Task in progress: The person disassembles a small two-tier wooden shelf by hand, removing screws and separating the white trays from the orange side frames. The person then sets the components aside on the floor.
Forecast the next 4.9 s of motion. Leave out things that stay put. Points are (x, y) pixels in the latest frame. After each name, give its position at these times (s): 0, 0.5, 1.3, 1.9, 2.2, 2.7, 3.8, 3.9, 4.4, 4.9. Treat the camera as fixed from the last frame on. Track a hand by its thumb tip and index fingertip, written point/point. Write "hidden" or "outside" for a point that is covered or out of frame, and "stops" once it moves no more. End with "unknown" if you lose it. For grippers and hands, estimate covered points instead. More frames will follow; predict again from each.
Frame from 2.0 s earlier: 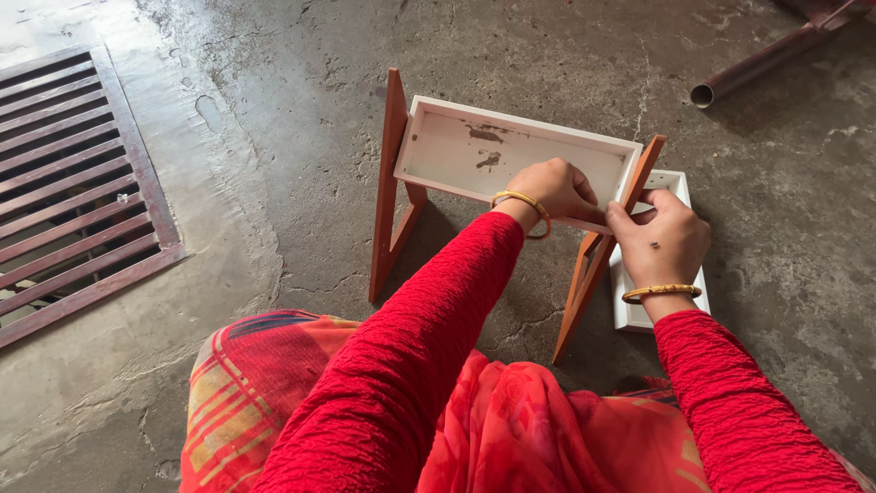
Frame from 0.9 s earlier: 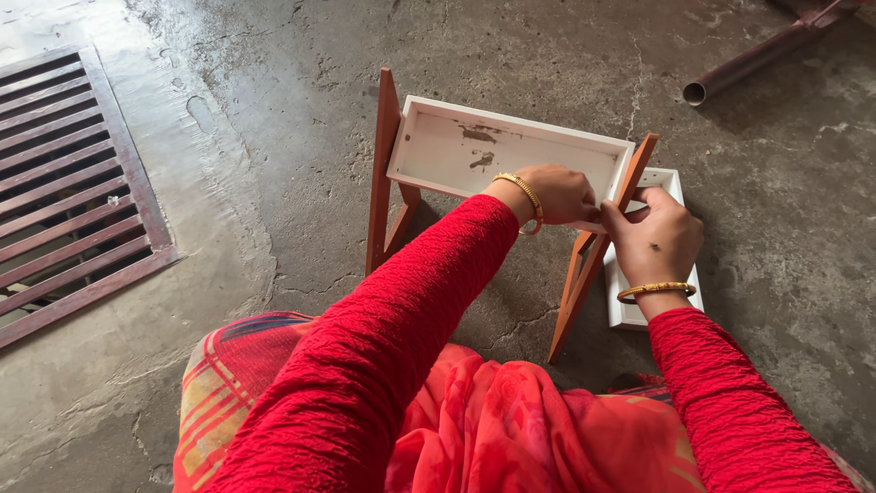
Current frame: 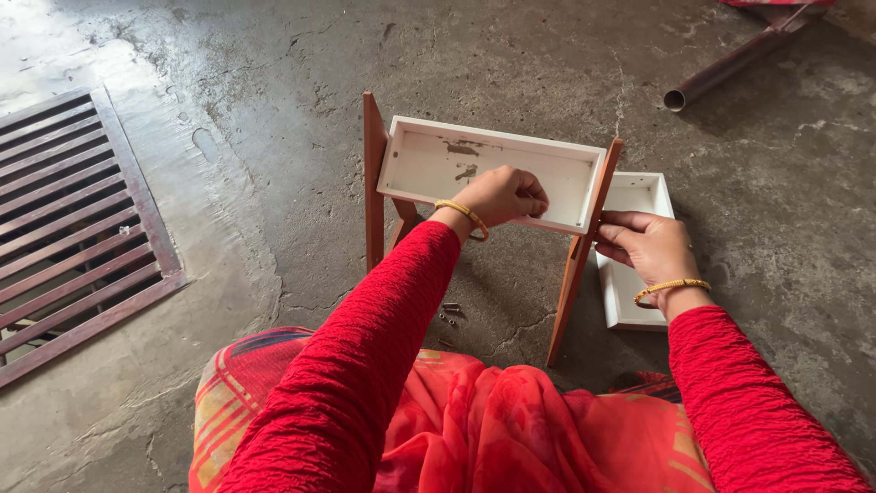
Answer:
white tray with chipped paint: (490, 170) (490, 170) (496, 171) (506, 161) (504, 160) (495, 154) (530, 205) (530, 207) (534, 196) (532, 215)
orange triangular side frame: (583, 246) (587, 251) (579, 253) (573, 248) (571, 246) (593, 252) (692, 259) (692, 252) (667, 236) (565, 245)
orange triangular side frame: (378, 194) (378, 194) (378, 194) (378, 194) (378, 194) (382, 176) (421, 200) (420, 203) (430, 197) (435, 220)
left hand: (542, 209)/(541, 204) (568, 194)/(577, 194) (561, 226)/(560, 230) (556, 229)/(553, 224) (558, 223)/(550, 220) (554, 210)/(545, 205) (572, 283)/(566, 283) (567, 286)/(561, 287) (577, 256)/(572, 243) (565, 258)/(554, 268)
right hand: (604, 226)/(598, 217) (604, 229)/(601, 224) (604, 231)/(595, 225) (584, 240)/(589, 232) (568, 249)/(605, 180) (594, 242)/(615, 200) (716, 255)/(741, 235) (715, 245)/(742, 225) (694, 230)/(700, 212) (570, 260)/(580, 234)

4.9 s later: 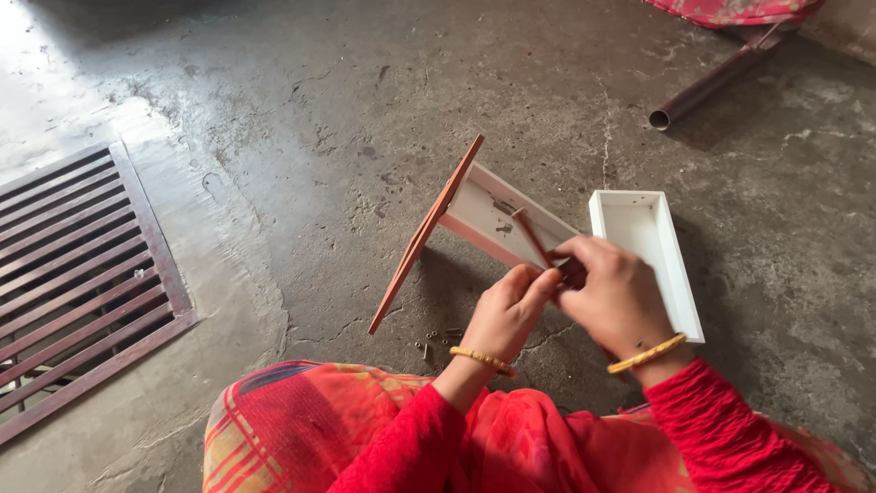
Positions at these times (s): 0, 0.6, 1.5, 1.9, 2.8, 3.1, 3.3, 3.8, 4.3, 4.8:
white tray with chipped paint: (509, 226) (509, 226) (509, 226) (509, 226) (509, 226) (509, 226) (509, 226) (509, 226) (509, 226) (535, 240)
orange triangular side frame: (550, 266) (519, 287) (509, 295) (506, 292) (509, 285) (569, 284) (657, 260) (687, 191) (668, 238) (677, 241)
orange triangular side frame: (427, 234) (427, 234) (427, 234) (427, 234) (427, 234) (427, 234) (427, 234) (427, 234) (427, 234) (447, 246)
small metal screw: hidden hidden hidden (515, 281) (483, 326) hidden hidden hidden hidden hidden
left hand: (552, 278)/(543, 289) (503, 276)/(507, 293) (501, 286)/(495, 302) (478, 274)/(498, 286) (472, 300)/(485, 303) (453, 301)/(462, 308) (464, 306)/(462, 308) (482, 308)/(475, 290) (506, 304)/(511, 285) (463, 242)/(450, 215)
right hand: (555, 280)/(561, 254) (509, 298)/(523, 273) (522, 293)/(513, 283) (525, 290)/(512, 278) (498, 287)/(513, 262) (574, 272)/(578, 259) (676, 243)/(682, 235) (698, 211)/(680, 191) (666, 282)/(641, 255) (586, 240)/(584, 228)

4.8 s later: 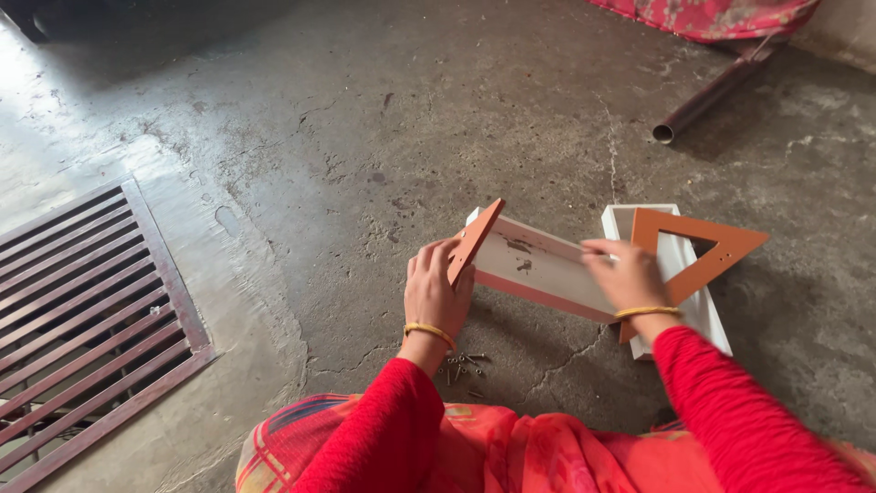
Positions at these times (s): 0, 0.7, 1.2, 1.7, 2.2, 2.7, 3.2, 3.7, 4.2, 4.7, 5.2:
white tray with chipped paint: (545, 267) (545, 278) (558, 285) (570, 295) (578, 317) (583, 315) (588, 312) (594, 311) (600, 307) (604, 296) (609, 280)
orange triangular side frame: (454, 274) (441, 280) (446, 280) (454, 281) (459, 288) (460, 289) (461, 288) (461, 295) (461, 295) (459, 294) (468, 283)
left hand: (470, 269)/(456, 242) (455, 250)/(440, 229) (462, 269)/(444, 241) (470, 272)/(456, 247) (481, 283)/(472, 254) (481, 282)/(473, 253) (481, 280)/(474, 252) (485, 281)/(479, 250) (486, 280)/(481, 250) (484, 277)/(483, 246) (464, 259)/(478, 250)
right hand: (592, 259)/(589, 247) (481, 297)/(471, 287) (485, 306)/(478, 304) (497, 276)/(488, 267) (487, 278)/(485, 274) (502, 274)/(501, 263) (497, 276)/(490, 266) (494, 272)/(494, 265) (508, 265)/(494, 269) (500, 267)/(495, 270) (485, 259)/(484, 266)

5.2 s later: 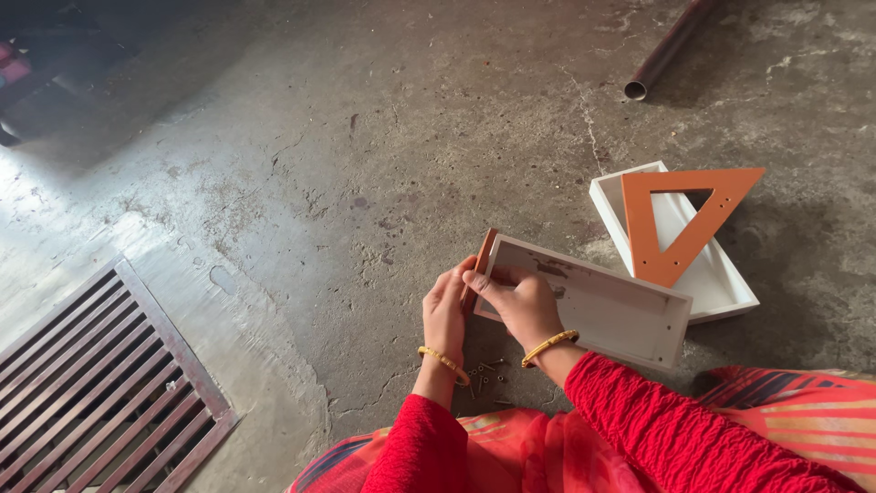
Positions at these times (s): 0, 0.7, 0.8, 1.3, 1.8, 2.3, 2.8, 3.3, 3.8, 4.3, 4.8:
white tray with chipped paint: (582, 301) (500, 368) (500, 368) (500, 368) (521, 370) (515, 343) (545, 309) (545, 304) (518, 300) stops
orange triangular side frame: (679, 212) (679, 212) (679, 212) (679, 212) (679, 212) (679, 212) (679, 212) (679, 212) (679, 212) (664, 221) (430, 223)
orange triangular side frame: (468, 294) (443, 309) (452, 310) (452, 311) (451, 310) (409, 263) (408, 275) (407, 280) (413, 271) (393, 279) (391, 306)
small metal screw: hidden (448, 284) (457, 301) hidden hidden hidden hidden hidden hidden hidden hidden
left hand: (454, 275)/(468, 262) (433, 275)/(435, 269) (436, 283)/(438, 276) (476, 350)/(482, 348) (479, 341)/(461, 318) (418, 292)/(417, 272) (417, 289)/(409, 270) (414, 291)/(407, 274) (421, 291)/(408, 275) (397, 288)/(392, 272) (354, 303)/(381, 294)
right hand: (473, 274)/(475, 280) (489, 286)/(501, 289) (493, 281)/(507, 288) (522, 278)/(532, 288) (532, 375)/(565, 300) (538, 326)/(558, 271) (571, 287)/(574, 280) (544, 326)/(546, 275) (501, 322)/(522, 280) (607, 262)/(649, 236) (454, 295)/(453, 254)

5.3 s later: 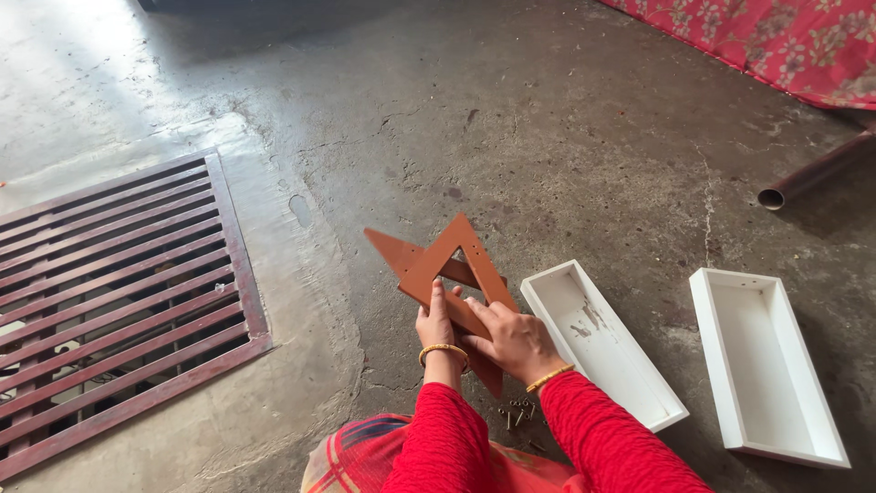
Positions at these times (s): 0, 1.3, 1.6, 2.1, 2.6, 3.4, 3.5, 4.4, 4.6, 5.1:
white tray with chipped paint: (602, 345) (771, 338) (789, 355) (763, 349) stops
orange triangular side frame: (461, 278) (457, 293) (457, 293) (457, 293) (457, 293) (451, 297) (453, 296) (583, 275) (584, 278) (567, 303)
left hand: (431, 283)/(439, 287) (508, 300)/(490, 281) (557, 324)/(536, 293) (549, 331)/(564, 338) (524, 337)/(543, 349) (444, 330)/(430, 324) (445, 331)/(436, 324) (601, 341)/(576, 295) (590, 342)/(573, 294) (574, 337)/(567, 297)
right hand: (468, 339)/(471, 297) (721, 351)/(733, 359) (735, 365)/(749, 378) (597, 332)/(581, 332) (580, 361)/(568, 352) (503, 334)/(511, 328) (493, 333)/(501, 335) (582, 362)/(594, 352) (571, 364)/(589, 349) (624, 329)/(673, 310)

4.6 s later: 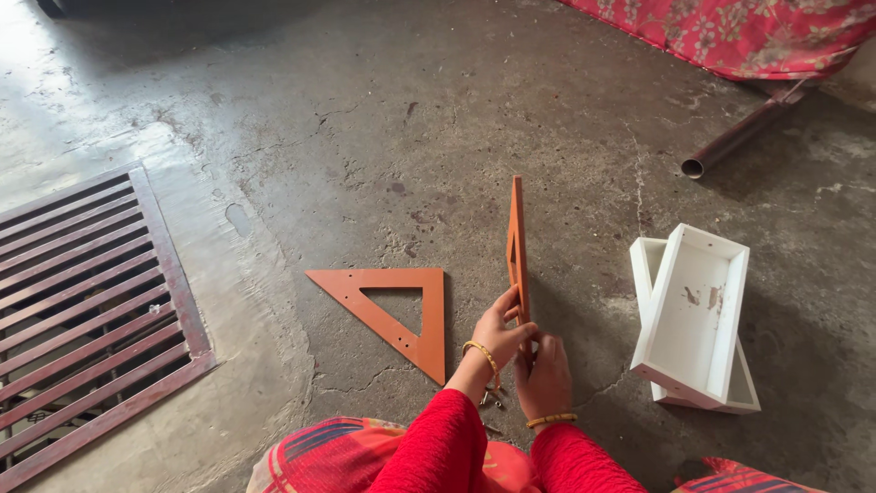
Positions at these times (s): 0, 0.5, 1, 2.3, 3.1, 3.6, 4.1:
white tray with chipped paint: (693, 312) (693, 312) (695, 296) (647, 281) stops
orange triangular side frame: (519, 267) (507, 292) (523, 301) (516, 311) (507, 311) (511, 309) (488, 336)
left hand: (534, 328)/(515, 283) (520, 325)/(510, 286) (519, 334)/(520, 298) (519, 280)/(515, 259) (498, 278)/(506, 262) (500, 277)/(504, 259) (493, 270)/(505, 282)
right hand: (518, 351)/(533, 335) (564, 311)/(607, 288) (657, 314)/(663, 307) (684, 327)/(665, 315) (679, 324)/(665, 316) (687, 326)/(672, 314) (686, 329)/(671, 312)

